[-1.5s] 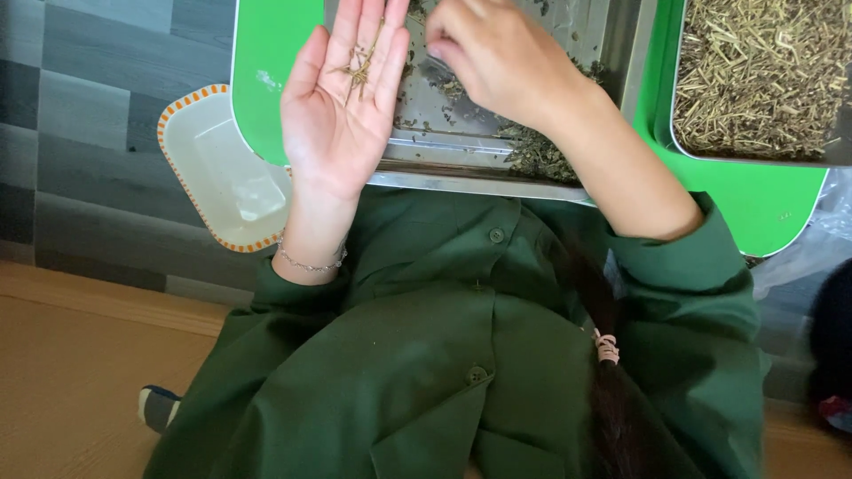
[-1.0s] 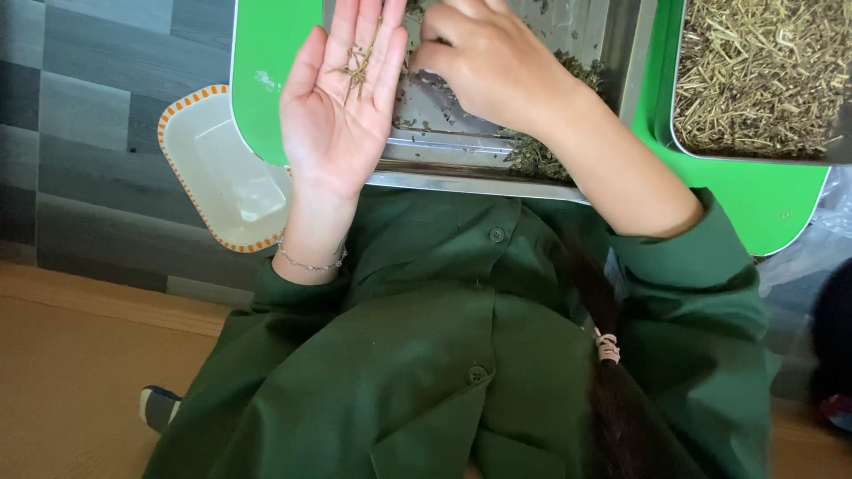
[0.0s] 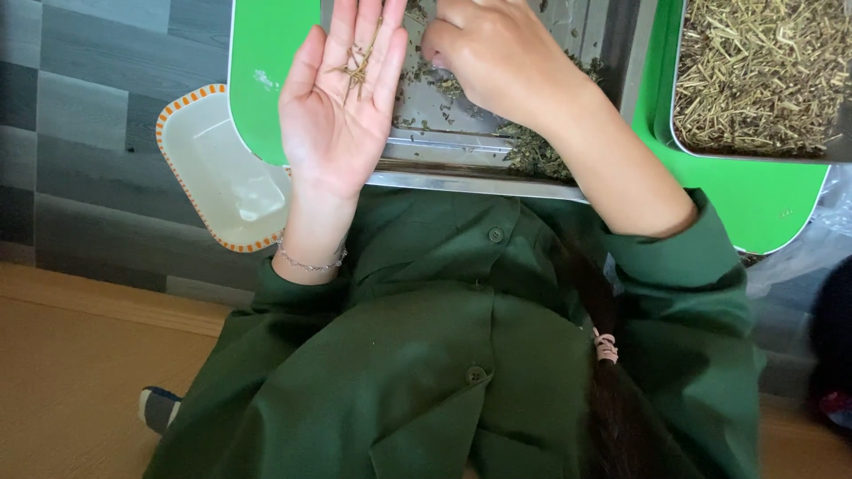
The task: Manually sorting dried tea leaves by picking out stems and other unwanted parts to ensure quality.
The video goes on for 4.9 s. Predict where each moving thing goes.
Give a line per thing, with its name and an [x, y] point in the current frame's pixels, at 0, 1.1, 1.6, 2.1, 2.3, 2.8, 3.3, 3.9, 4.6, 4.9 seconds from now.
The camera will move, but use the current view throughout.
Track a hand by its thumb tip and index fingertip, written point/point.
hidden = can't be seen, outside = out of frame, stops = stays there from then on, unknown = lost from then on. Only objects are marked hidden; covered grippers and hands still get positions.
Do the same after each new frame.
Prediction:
small bunch of pale tea stems: [358, 72] [384, 85] [379, 82] [366, 77] stops
left hand: [317, 36]/outside [355, 41]/[408, 15] [345, 40]/[398, 7] [327, 38]/[366, 1] [325, 37]/outside stops
right hand: [442, 48]/[445, 53] [399, 56]/[386, 66] [430, 15]/[420, 10] [453, 33]/[444, 38] [436, 70]/[418, 73] [438, 70]/[432, 74] [466, 30]/[432, 35] [534, 53]/[464, 57] [502, 81]/[433, 64] [537, 94]/[483, 124]

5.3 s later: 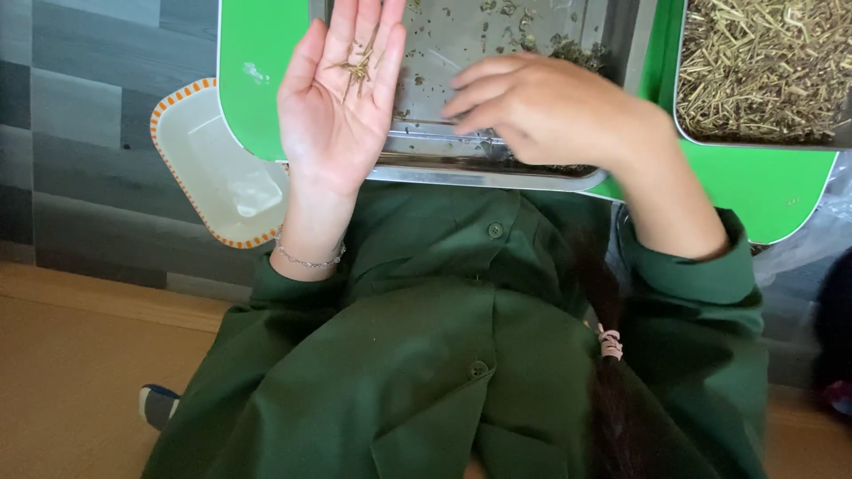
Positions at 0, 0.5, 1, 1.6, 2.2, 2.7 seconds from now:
small bunch of pale tea stems: [357, 71] [360, 68] [369, 75] [418, 97] stops
left hand: [316, 29]/outside [318, 29]/outside [333, 32]/outside [397, 48]/[456, 28] [391, 48]/[447, 28] [396, 50]/[453, 32]
right hand: [499, 119]/[452, 134] [490, 147]/[496, 149] [499, 96]/[513, 102] [501, 98]/[515, 86] [530, 143]/[532, 131] [529, 130]/[532, 123]

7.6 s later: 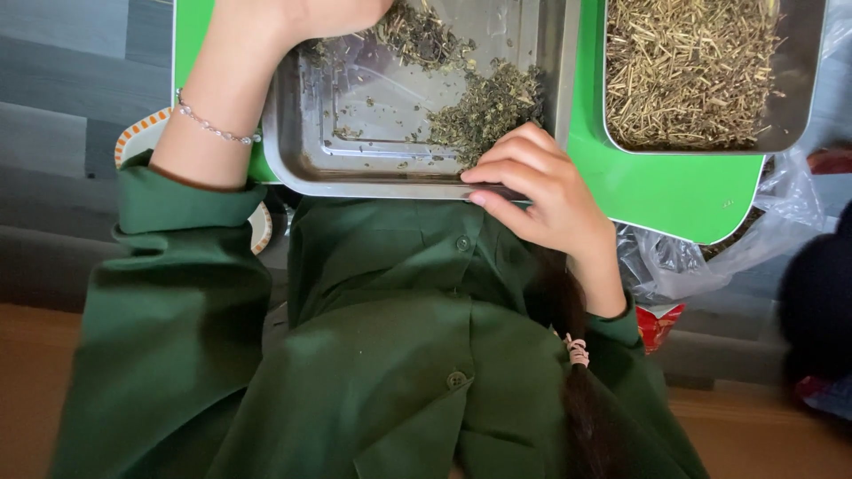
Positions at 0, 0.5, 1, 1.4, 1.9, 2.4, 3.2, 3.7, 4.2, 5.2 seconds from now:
clump of mixed tea leaves and stems: hidden [406, 43] [395, 68] [420, 64] [430, 54] [420, 67] [405, 86] [397, 79] stops
right hand: [469, 196]/[465, 179] [416, 94]/[433, 24] [412, 131]/[390, 44] [442, 108]/[437, 18] [459, 129]/[458, 98] [483, 84]/[475, 49] [479, 68]/[461, 55] [481, 51]/[481, 60] [431, 99]/[440, 57] [431, 97]/[424, 90]

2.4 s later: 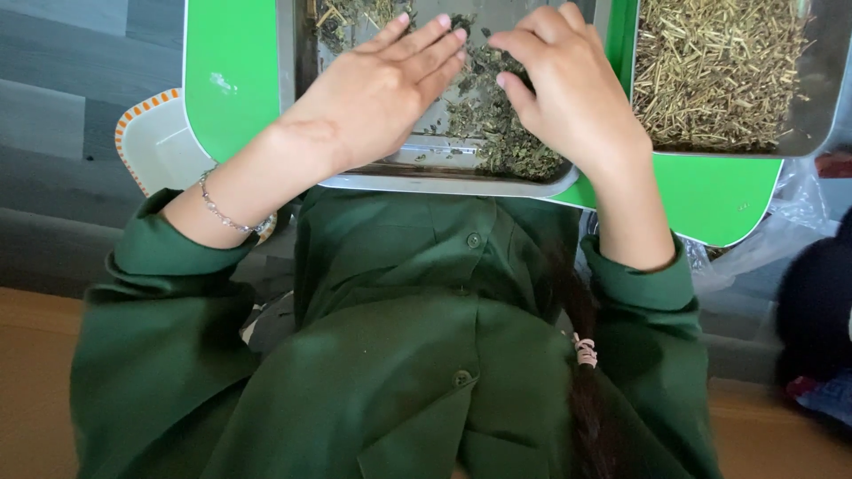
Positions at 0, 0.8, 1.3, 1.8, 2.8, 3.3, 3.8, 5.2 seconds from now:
few thin curved tea stems: hidden hidden hidden hidden [435, 63] [428, 60] [420, 47] [394, 69]
clump of mixed tea leaves and stems: [443, 58] [427, 77] [418, 50] stops
left hand: [412, 94]/[463, 58] [396, 31]/[412, 40] unknown
right hand: [502, 76]/[496, 40] [499, 59]/[480, 45] [501, 42]/[501, 51] [451, 91]/[461, 47] [449, 89]/[443, 81] [455, 91]/[454, 89] [471, 72]/[463, 63] [487, 49]/[480, 48]

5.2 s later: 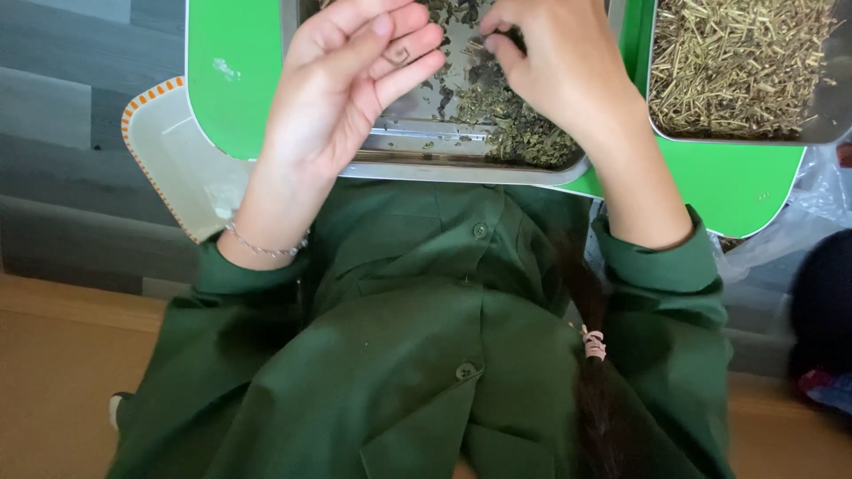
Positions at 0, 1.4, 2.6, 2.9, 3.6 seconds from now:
few thin curved tea stems: [398, 56] [385, 83] [360, 83] stops
left hand: [389, 27]/[412, 1] [356, 24]/[394, 6] [333, 21]/[356, 9] [334, 22]/[351, 18] [337, 25]/[355, 17]
right hand: [495, 35]/[487, 34] [477, 21]/[481, 18] [488, 58]/[486, 57] [477, 53]/[471, 52] [504, 58]/[476, 59]

